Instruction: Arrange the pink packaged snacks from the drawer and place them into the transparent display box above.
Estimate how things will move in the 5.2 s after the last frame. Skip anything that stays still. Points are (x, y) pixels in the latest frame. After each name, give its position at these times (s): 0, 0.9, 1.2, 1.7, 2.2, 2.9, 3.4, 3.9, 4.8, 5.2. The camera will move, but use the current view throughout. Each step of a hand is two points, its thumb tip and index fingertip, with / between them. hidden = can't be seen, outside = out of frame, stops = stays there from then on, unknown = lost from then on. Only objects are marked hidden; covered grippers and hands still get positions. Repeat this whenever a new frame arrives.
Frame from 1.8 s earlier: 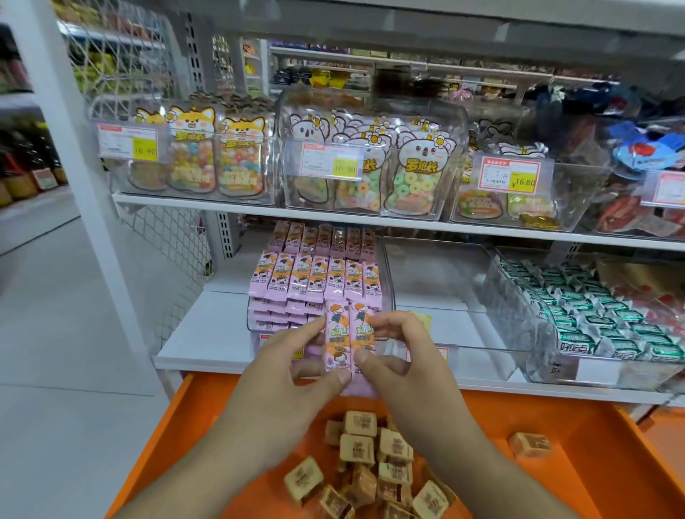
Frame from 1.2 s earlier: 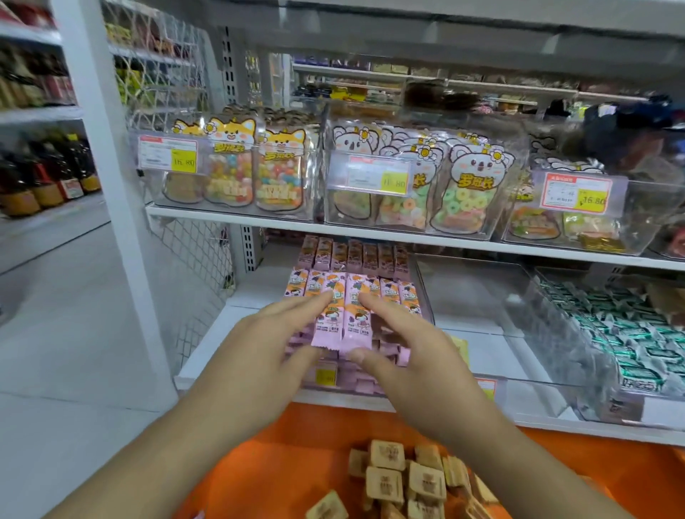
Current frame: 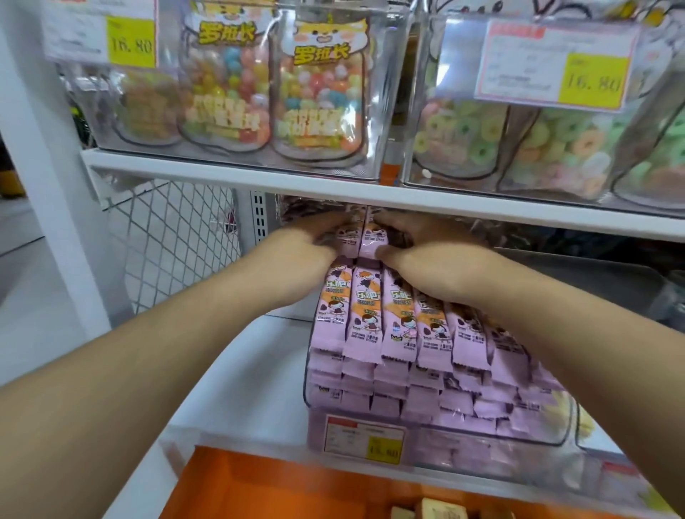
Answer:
left hand: (341, 243)/(363, 211) (299, 343)/(317, 281) outside/(284, 515) outside outside outside outside outside outside outside
right hand: (376, 243)/(370, 208) (417, 360)/(398, 281) outside outside outside outside outside outside outside outside

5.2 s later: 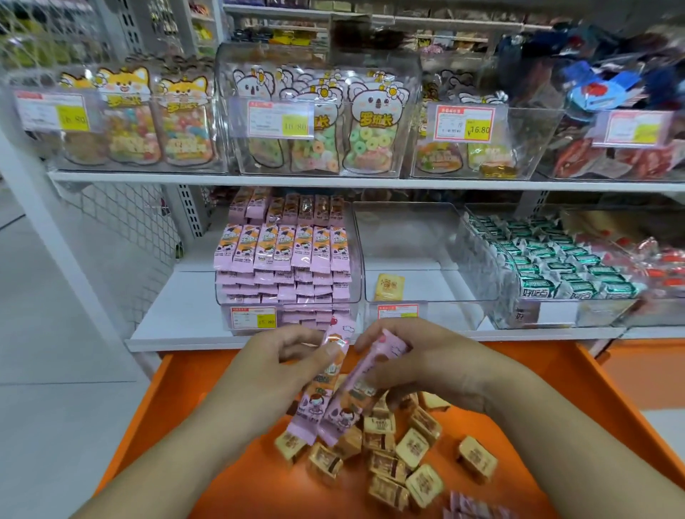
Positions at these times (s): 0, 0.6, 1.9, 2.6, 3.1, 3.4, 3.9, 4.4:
pink snack bar: (322, 380) (321, 330) (265, 226) (269, 202) stops
pink snack bar: (360, 387) (348, 331) (299, 232) (295, 204) (291, 204) stops
left hand: (340, 342)/(333, 338) (340, 372)/(328, 308) (275, 256)/(280, 211) (269, 212)/(268, 211) (271, 209)/(285, 186) (271, 212)/(284, 188) (268, 202)/(277, 184) (267, 203)/(275, 185)
right hand: (368, 380)/(361, 353) (345, 341)/(358, 313) (301, 251)/(300, 207) (285, 220)/(288, 191) (283, 219)/(280, 184) (283, 217)/(275, 186) (275, 208)/(276, 185) (282, 209)/(278, 187)

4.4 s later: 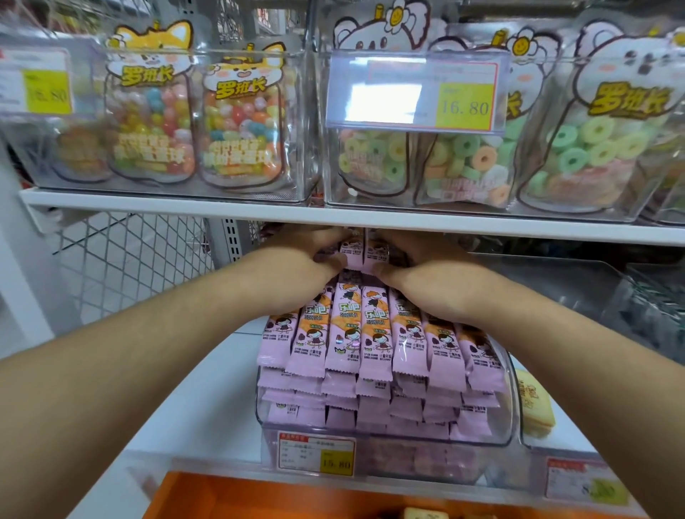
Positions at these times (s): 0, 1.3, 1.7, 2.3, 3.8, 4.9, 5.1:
right hand: (369, 261)/(362, 228) outside outside outside outside outside outside

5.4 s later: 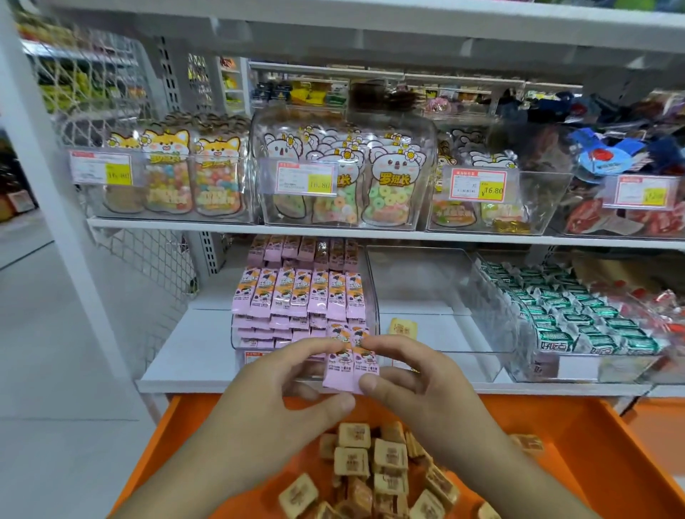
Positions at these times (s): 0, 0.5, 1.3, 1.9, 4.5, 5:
pink snack bar: (340, 357) (335, 316) (326, 249) (320, 248) hidden (324, 245)
pink snack bar: (366, 357) (359, 318) (342, 249) (335, 247) hidden (338, 249)
pink snack bar: hidden hidden hidden hidden outside (360, 428)
left hand: (352, 400)/(349, 342) (338, 345)/(344, 293) (327, 257)/(336, 227) (323, 255)/(335, 233) outside (377, 448)/(381, 381)
right hand: (362, 383)/(365, 344) (353, 355)/(357, 308) (340, 260)/(342, 234) (334, 255)/(330, 237) unknown

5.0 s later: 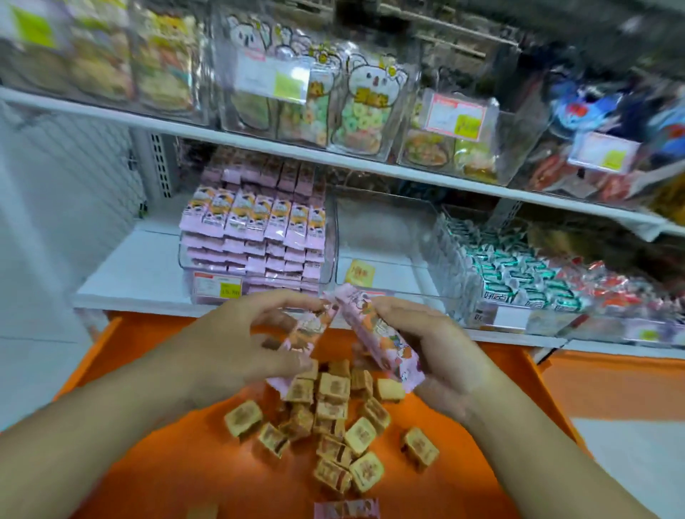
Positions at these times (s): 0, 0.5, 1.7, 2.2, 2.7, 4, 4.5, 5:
pink snack bar: (303, 340) (269, 279) (279, 207) (284, 202) (280, 202) (193, 191) stops
pink snack bar: (379, 336) (329, 308) (336, 206) (325, 186) (320, 182) stops
left hand: (317, 359)/(330, 299) (280, 302)/(289, 245) (299, 239)/(286, 170) (302, 218)/(297, 165) (298, 219)/(292, 166) (204, 197)/(188, 182) (195, 194)/(194, 186) (175, 192)/(169, 180)
right hand: (374, 315)/(349, 311) (340, 320)/(329, 300) (329, 214)/(342, 186) (317, 197)/(327, 174) (314, 187)/(320, 168) (200, 226)/(196, 181) (201, 226)/(190, 180) (209, 232)/(212, 173)

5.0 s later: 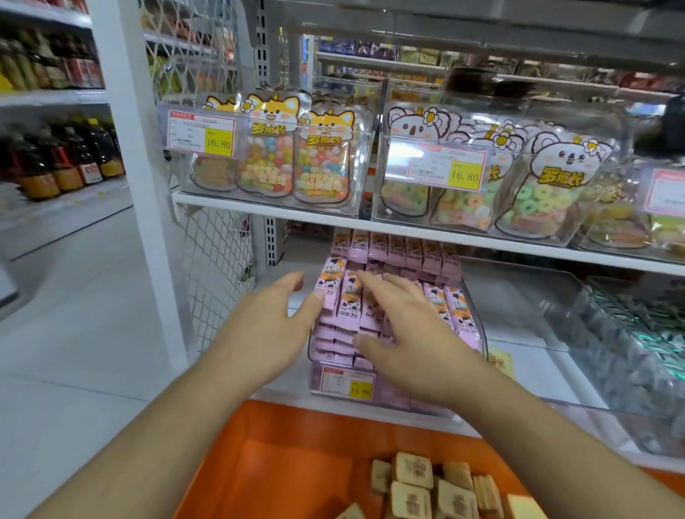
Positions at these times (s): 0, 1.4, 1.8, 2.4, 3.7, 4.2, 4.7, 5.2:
pink snack bar: hidden outside outside outside (459, 420) (435, 445) (484, 459) (471, 485)
pink snack bar: hidden hidden outside outside (558, 481) (537, 475) (527, 507) (491, 471)
left hand: (324, 287)/(309, 268) outside outside outside (477, 475)/(446, 411) (440, 418)/(419, 387) (503, 457)/(445, 410) (470, 416)/(437, 431)
right hand: (356, 330)/(358, 262) outside outside outside (549, 492)/(559, 466) outside/(543, 454) (537, 454)/(529, 415) (487, 395)/(497, 371)

